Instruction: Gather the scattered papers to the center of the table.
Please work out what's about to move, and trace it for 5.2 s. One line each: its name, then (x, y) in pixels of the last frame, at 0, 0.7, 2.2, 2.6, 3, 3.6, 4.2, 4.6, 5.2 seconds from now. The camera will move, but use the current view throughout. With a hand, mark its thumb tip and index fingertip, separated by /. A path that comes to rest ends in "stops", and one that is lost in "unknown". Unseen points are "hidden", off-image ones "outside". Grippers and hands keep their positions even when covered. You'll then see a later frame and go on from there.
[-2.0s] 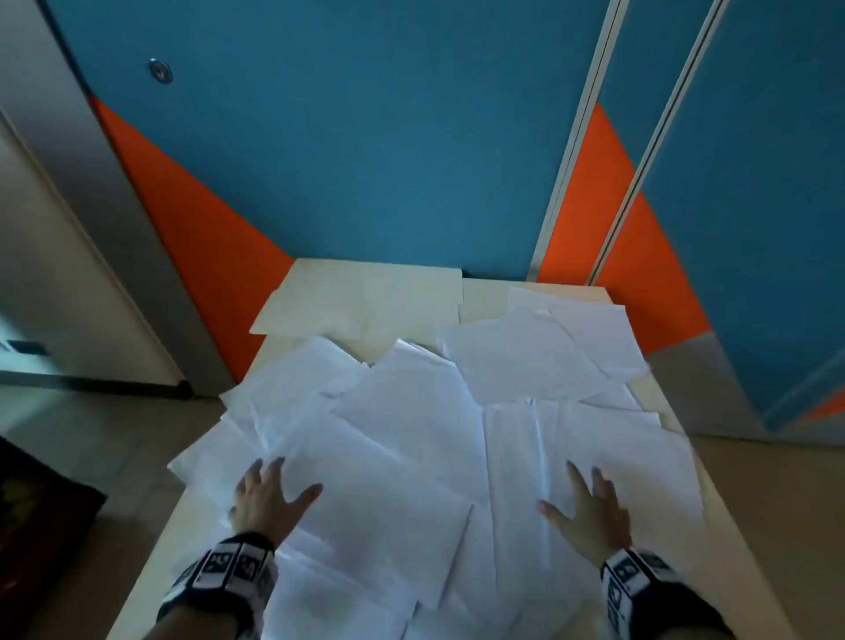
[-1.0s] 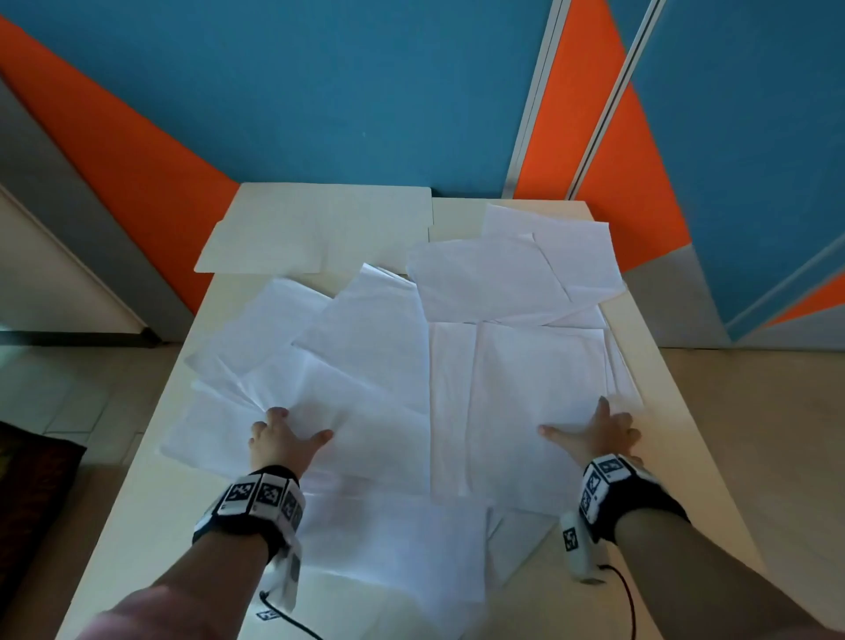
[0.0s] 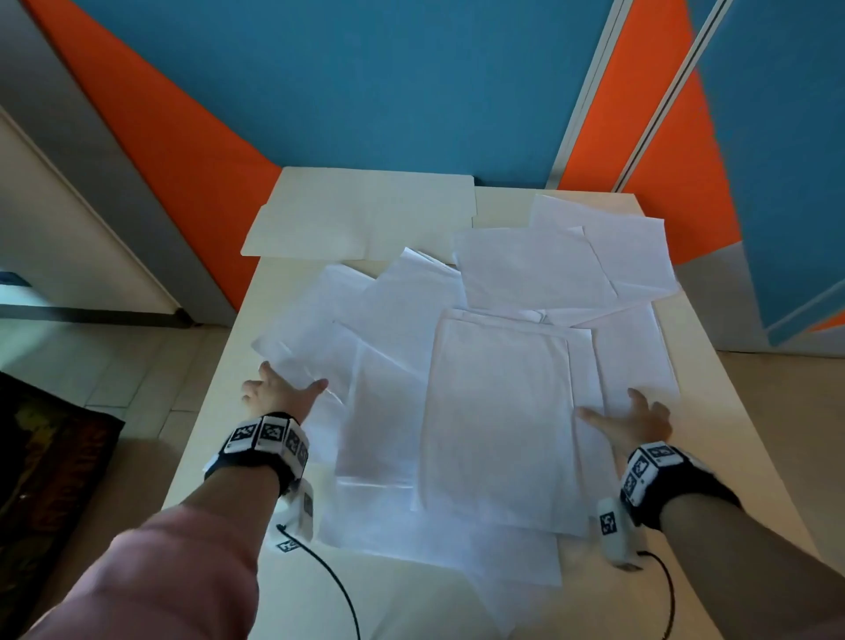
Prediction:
white paper sheets: (462, 389) (453, 385) (494, 349) (497, 341) (491, 340) (474, 373) (468, 392) (466, 401) (465, 398)
left hand: (326, 384)/(264, 370) (361, 375)/(296, 350) (475, 297)/(458, 293) (484, 318)/(482, 314) (484, 268)/(445, 278) (438, 288)/(416, 280) (422, 351)/(400, 347) (403, 381)/(361, 367) (377, 355)/(342, 334)
right hand: (577, 411)/(631, 395) (597, 400)/(609, 391) (601, 295)/(669, 299) (600, 269)/(609, 285) (607, 285)/(611, 293) (577, 335)/(569, 328) (539, 343)/(552, 331) (522, 376)/(541, 366) (561, 371)/(609, 358)

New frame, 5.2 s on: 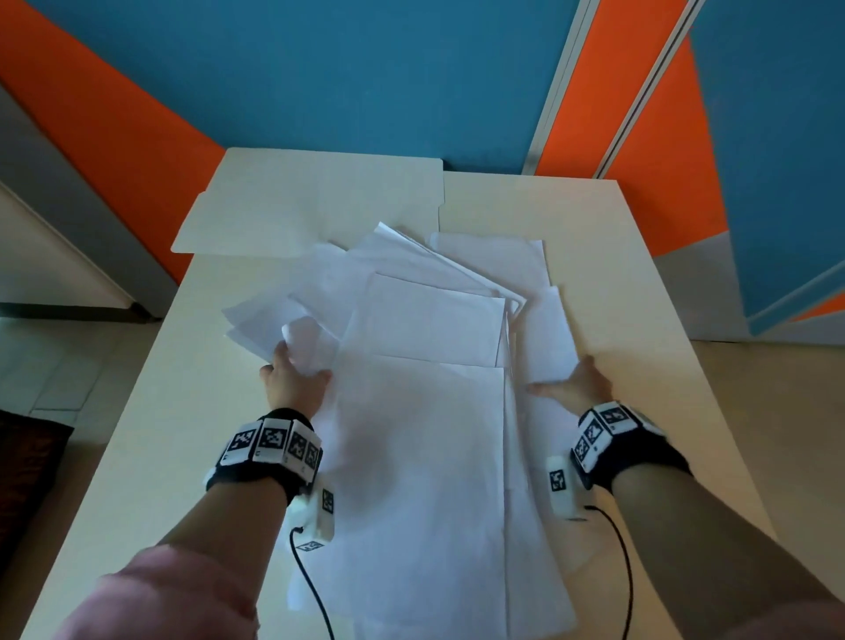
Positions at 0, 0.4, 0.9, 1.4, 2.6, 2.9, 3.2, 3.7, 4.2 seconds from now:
white paper sheets: (422, 416) (422, 404) (419, 390) (421, 389) (420, 410) (426, 398) (415, 392) (422, 414) (413, 411)
left hand: (321, 371)/(282, 345) (310, 353)/(260, 342) (326, 384)/(282, 365) (318, 366)/(307, 366) (355, 370)/(311, 363) (363, 360)/(325, 360) (368, 388)/(337, 404) (298, 350)/(282, 343) (334, 369)/(263, 363)
right hand: (529, 384)/(584, 366) (551, 336)/(547, 325) (501, 330)/(499, 314) (497, 276)/(492, 285) (475, 380)/(487, 361) (486, 367)/(519, 344) (465, 346)/(491, 299) (475, 361)/(497, 329) (483, 356)/(509, 332)

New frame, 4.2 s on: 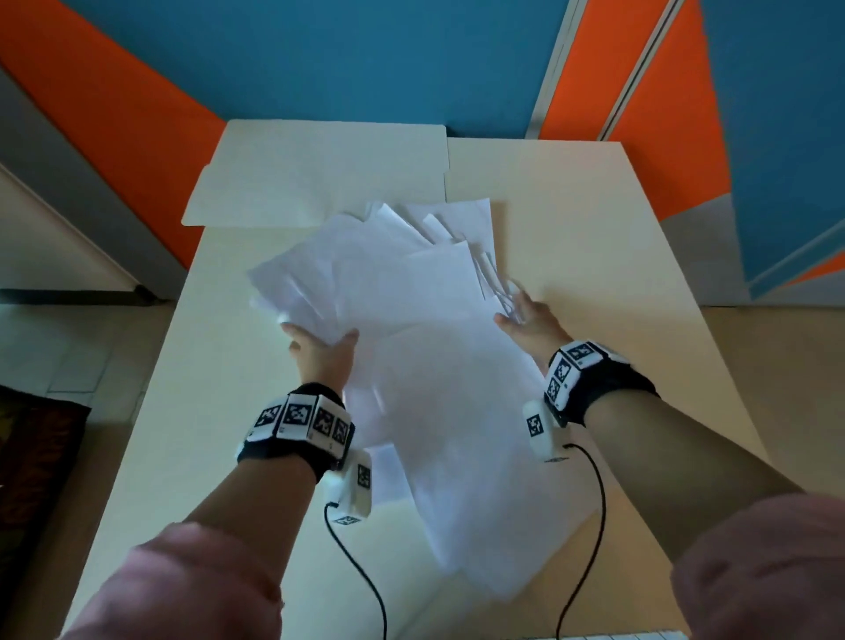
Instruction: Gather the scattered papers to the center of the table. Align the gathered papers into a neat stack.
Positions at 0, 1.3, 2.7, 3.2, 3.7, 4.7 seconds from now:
white paper sheets: (429, 369) (445, 341) (438, 348) (436, 357) (431, 182) (433, 138)
left hand: (353, 331)/(283, 327) (321, 255)/(275, 248) (407, 336)/(378, 339) (384, 361)/(367, 357) (372, 245)/(361, 231) (355, 214)/(331, 188)
right hand: (495, 315)/(519, 292) (563, 437)/(631, 444) (500, 291)/(530, 301) (483, 346)/(510, 329) (521, 266)/(541, 242) (516, 215)/(532, 177)

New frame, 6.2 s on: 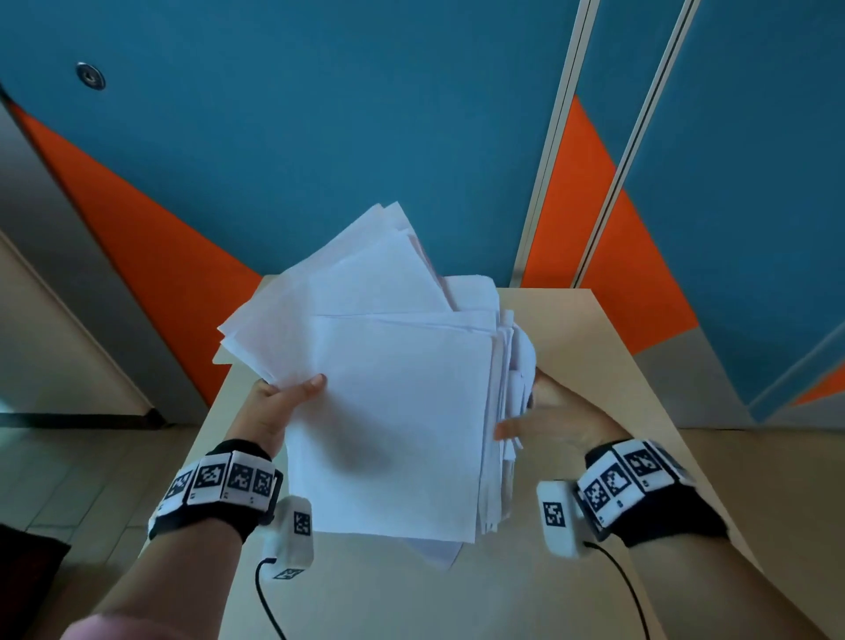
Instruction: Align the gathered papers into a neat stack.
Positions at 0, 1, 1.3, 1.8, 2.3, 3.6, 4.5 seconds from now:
white paper sheets: (396, 389) (371, 362) (371, 356) (364, 371) (373, 374) (359, 374) (333, 431)
single white paper sheet: (438, 549) (438, 549) (438, 549) (438, 549) (438, 549) (438, 549) (496, 374)
left hand: (319, 375)/(300, 381) (326, 414)/(321, 374) (326, 409)/(323, 370) (326, 414)/(323, 369) (321, 381)/(309, 379) (305, 377)/(299, 368) (273, 418)/(254, 426)
right hand: (483, 433)/(480, 355) (449, 386)/(450, 358) (478, 350)/(460, 346) (407, 265)/(413, 257) (473, 308)/(467, 279) (447, 339)/(436, 341) (532, 386)/(534, 381)

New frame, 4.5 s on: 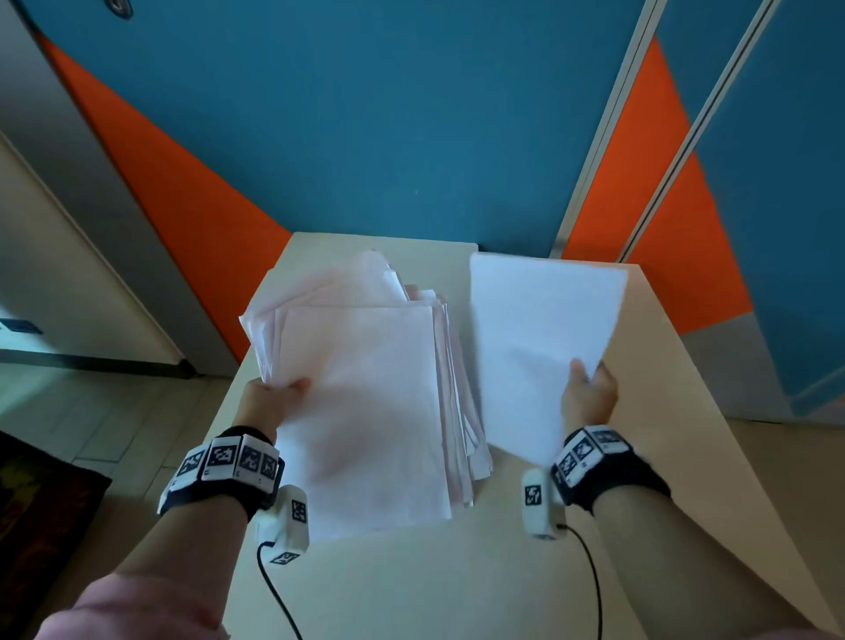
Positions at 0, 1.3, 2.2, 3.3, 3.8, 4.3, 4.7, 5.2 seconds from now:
white paper sheets: (363, 396) (406, 319) (410, 335) (425, 317) (427, 317) (443, 353) (441, 373) (436, 378)
single white paper sheet: (539, 350) (445, 357) (437, 364) hidden hidden hidden hidden hidden
left hand: (304, 379)/(285, 386) (361, 350)/(348, 329) (345, 345)/(339, 303) (366, 358)/(380, 361) (334, 355)/(358, 342) (353, 373)/(347, 336) (353, 370)/(350, 357) (372, 394)/(365, 351)
right hand: (577, 365)/(578, 359) (493, 349)/(506, 314) (480, 379)/(488, 350) (492, 380)/(472, 376) (513, 365)/(502, 342) (513, 351)/(526, 327) (511, 395)/(517, 368) (504, 394)/(518, 357)

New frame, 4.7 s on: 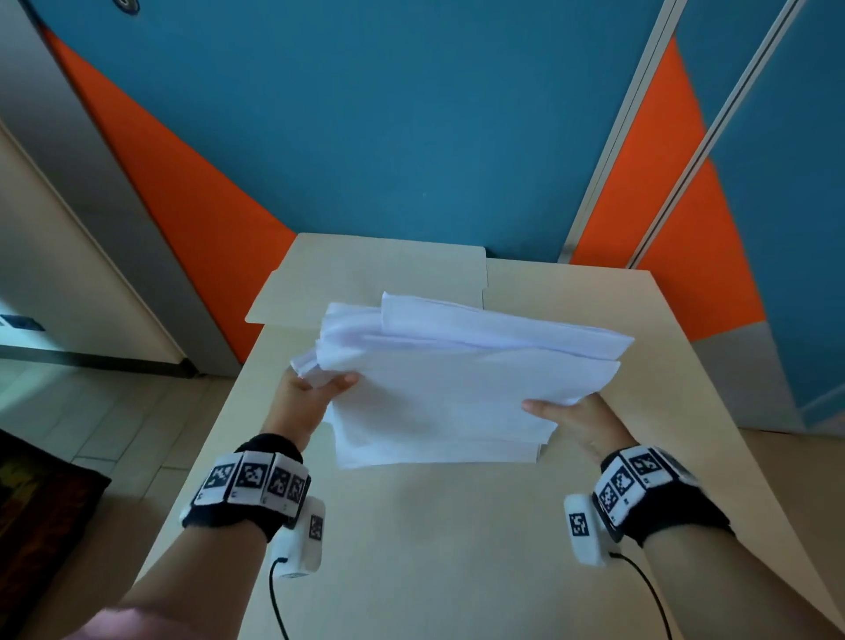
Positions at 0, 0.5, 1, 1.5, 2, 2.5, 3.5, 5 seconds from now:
white paper sheets: (449, 383) (444, 387) (451, 339) (449, 321) (462, 377) (467, 389) (470, 393) (460, 379)
left hand: (358, 378)/(355, 364) (378, 404)/(370, 358) (364, 357)/(358, 330) (374, 362)/(365, 339) (381, 402)/(375, 371) (380, 386)/(379, 373) (385, 388)/(385, 374) (392, 397)/(386, 355)
right hand: (521, 406)/(528, 378) (514, 405)/(529, 367) (526, 352)/(535, 338) (520, 367)/(523, 366) (570, 347)/(566, 325) (657, 368)/(642, 343) (613, 362)/(602, 368) (526, 407)/(536, 383)

